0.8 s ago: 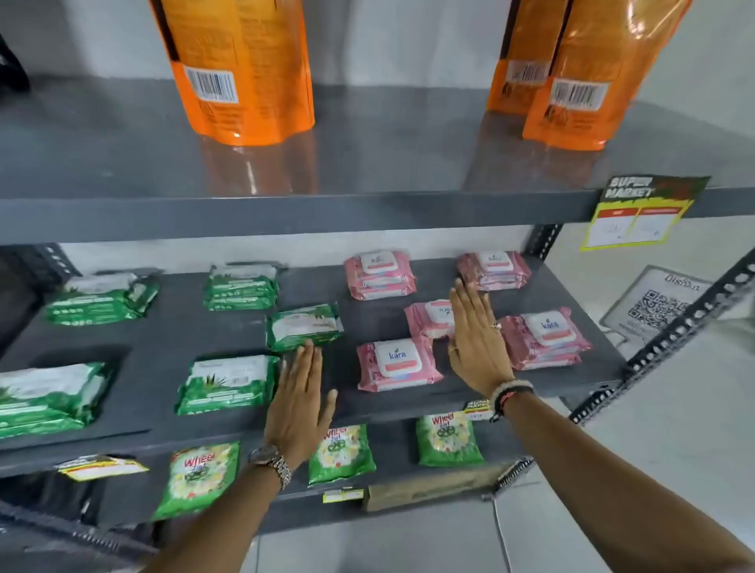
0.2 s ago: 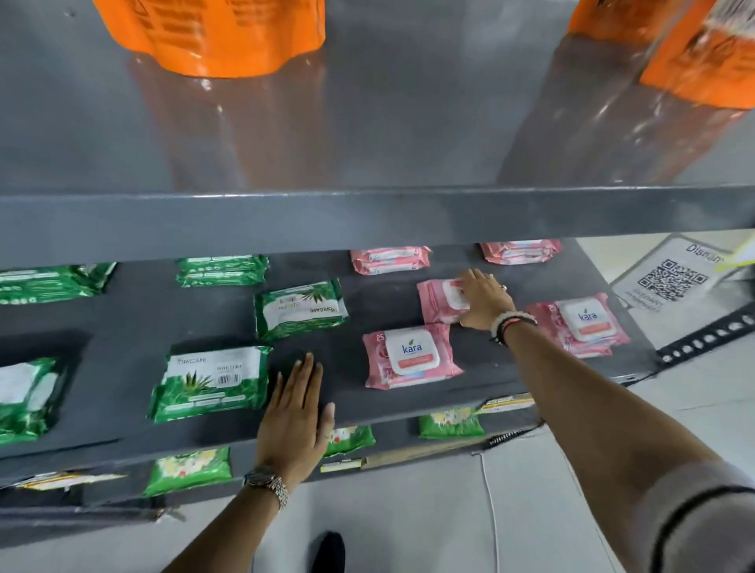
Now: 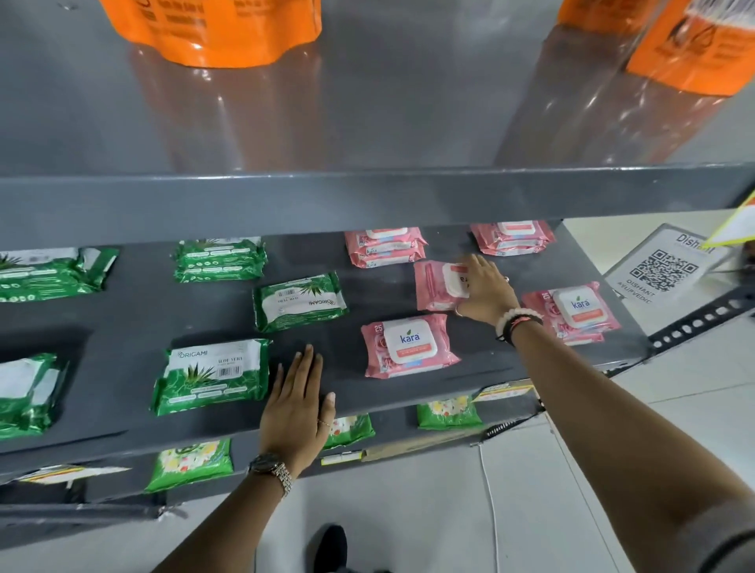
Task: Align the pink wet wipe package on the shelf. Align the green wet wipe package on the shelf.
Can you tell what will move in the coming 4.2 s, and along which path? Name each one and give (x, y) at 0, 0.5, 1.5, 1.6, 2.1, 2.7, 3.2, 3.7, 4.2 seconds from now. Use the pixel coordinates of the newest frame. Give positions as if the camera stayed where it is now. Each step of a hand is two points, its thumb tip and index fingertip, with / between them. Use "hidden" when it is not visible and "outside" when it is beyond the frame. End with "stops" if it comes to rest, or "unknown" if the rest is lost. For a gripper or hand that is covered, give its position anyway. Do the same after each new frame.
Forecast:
pink Kara wet wipe pack: (452, 285) (403, 333) (418, 332) (418, 331) (409, 332) (408, 335) stops
green wet wipe pack: (301, 301) (301, 301) (301, 301) (301, 301) (301, 301) (301, 301) (296, 303) (292, 295) (199, 363)
left hand: (329, 391)/(315, 361) (329, 394)/(315, 362) (329, 394)/(316, 364) (329, 393)/(315, 363) (329, 395)/(316, 365) (306, 403)/(290, 360) (120, 423)/(104, 390) (120, 426)/(111, 396) (115, 429)/(110, 395)
right hand: (461, 307)/(461, 271) (414, 363)/(404, 304) (446, 331)/(390, 307) (447, 331)/(389, 312) (404, 356)/(413, 308) (388, 345)/(401, 282) (302, 329)/(298, 274) (287, 322)/(291, 275) (196, 391)/(192, 333)

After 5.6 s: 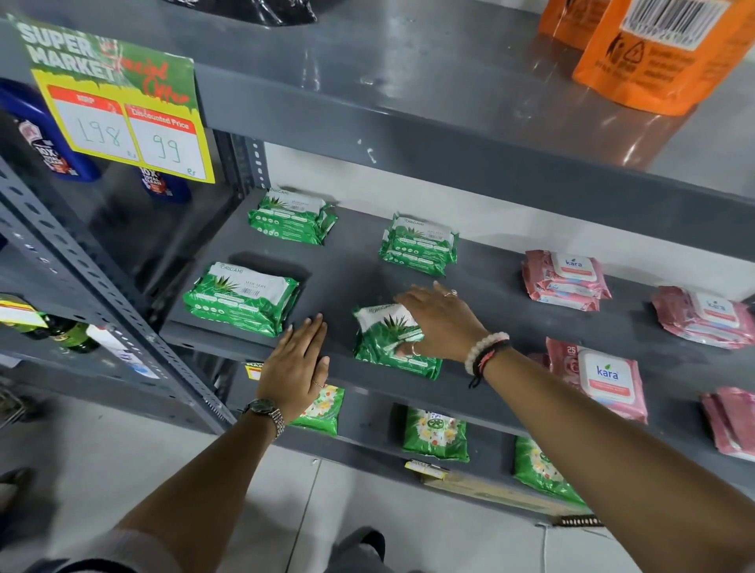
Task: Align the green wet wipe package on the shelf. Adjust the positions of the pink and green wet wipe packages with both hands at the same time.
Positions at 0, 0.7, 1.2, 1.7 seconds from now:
left hand: (326, 356)/(320, 329) (330, 349)/(321, 324) (447, 334)/(432, 294) (442, 337)/(431, 307)
right hand: (397, 349)/(395, 293) (392, 342)/(421, 290) (585, 358)/(599, 331) (580, 356)/(588, 334)

